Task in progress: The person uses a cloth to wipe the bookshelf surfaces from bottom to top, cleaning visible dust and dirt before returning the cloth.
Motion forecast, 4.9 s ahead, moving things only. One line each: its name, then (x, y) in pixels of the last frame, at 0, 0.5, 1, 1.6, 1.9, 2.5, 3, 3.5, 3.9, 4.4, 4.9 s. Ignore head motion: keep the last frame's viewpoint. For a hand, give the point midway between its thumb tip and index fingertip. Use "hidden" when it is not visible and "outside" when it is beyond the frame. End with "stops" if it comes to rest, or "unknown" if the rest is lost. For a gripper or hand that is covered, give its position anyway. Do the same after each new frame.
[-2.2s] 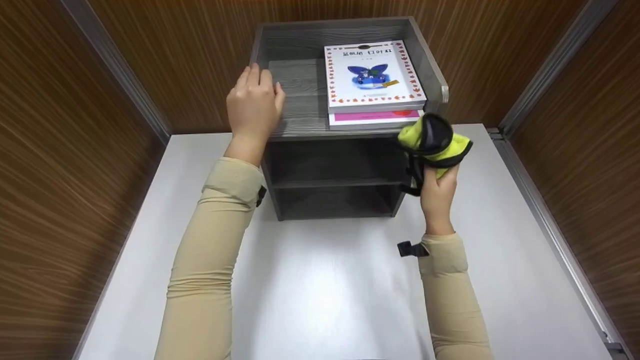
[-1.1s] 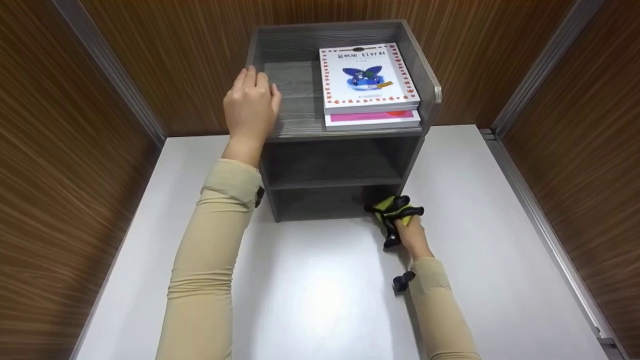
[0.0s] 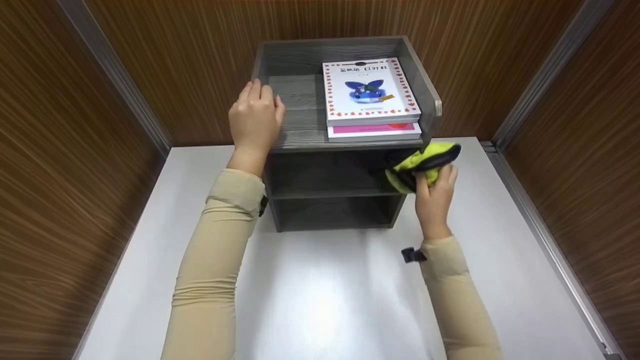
yellow-green cloth with black trim: (420, 165) (442, 126) (431, 127) (407, 188) (400, 207) (385, 238) (341, 232) (278, 149) (325, 145) (398, 150) (404, 151)
right hand: (429, 162) (457, 109) (442, 122) (421, 180) (413, 200) (401, 222) (348, 215) (275, 153) (325, 152) (398, 149) (407, 151)

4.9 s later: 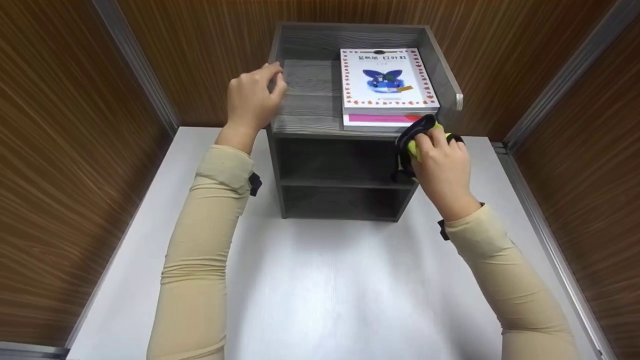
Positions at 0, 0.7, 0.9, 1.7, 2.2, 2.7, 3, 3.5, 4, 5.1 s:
yellow-green cloth with black trim: (420, 144) (330, 136) (291, 156) (333, 187) (395, 192) (398, 194) (397, 193) (349, 191) (305, 188) (293, 234)
left hand: (286, 71) (288, 75) (292, 77) (295, 81) stops
right hand: (423, 144) (332, 143) (298, 164) (337, 189) (398, 193) (402, 195) (397, 193) (353, 191) (311, 188) (295, 225)

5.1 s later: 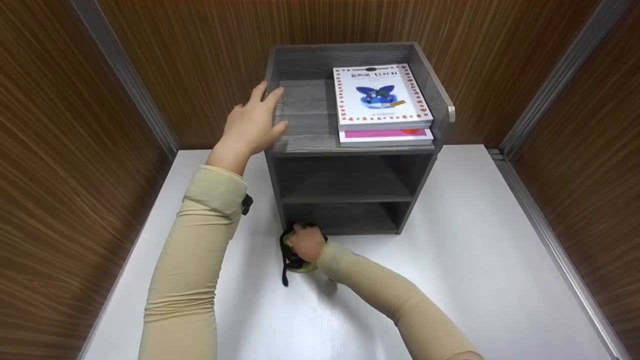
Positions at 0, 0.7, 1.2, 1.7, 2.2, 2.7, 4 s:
yellow-green cloth with black trim: (296, 251) (331, 256) (361, 258) (390, 259) (380, 259) (369, 258) (305, 257)
right hand: (297, 242) (338, 244) (364, 241) (395, 240) (391, 242) (377, 242) (306, 247)

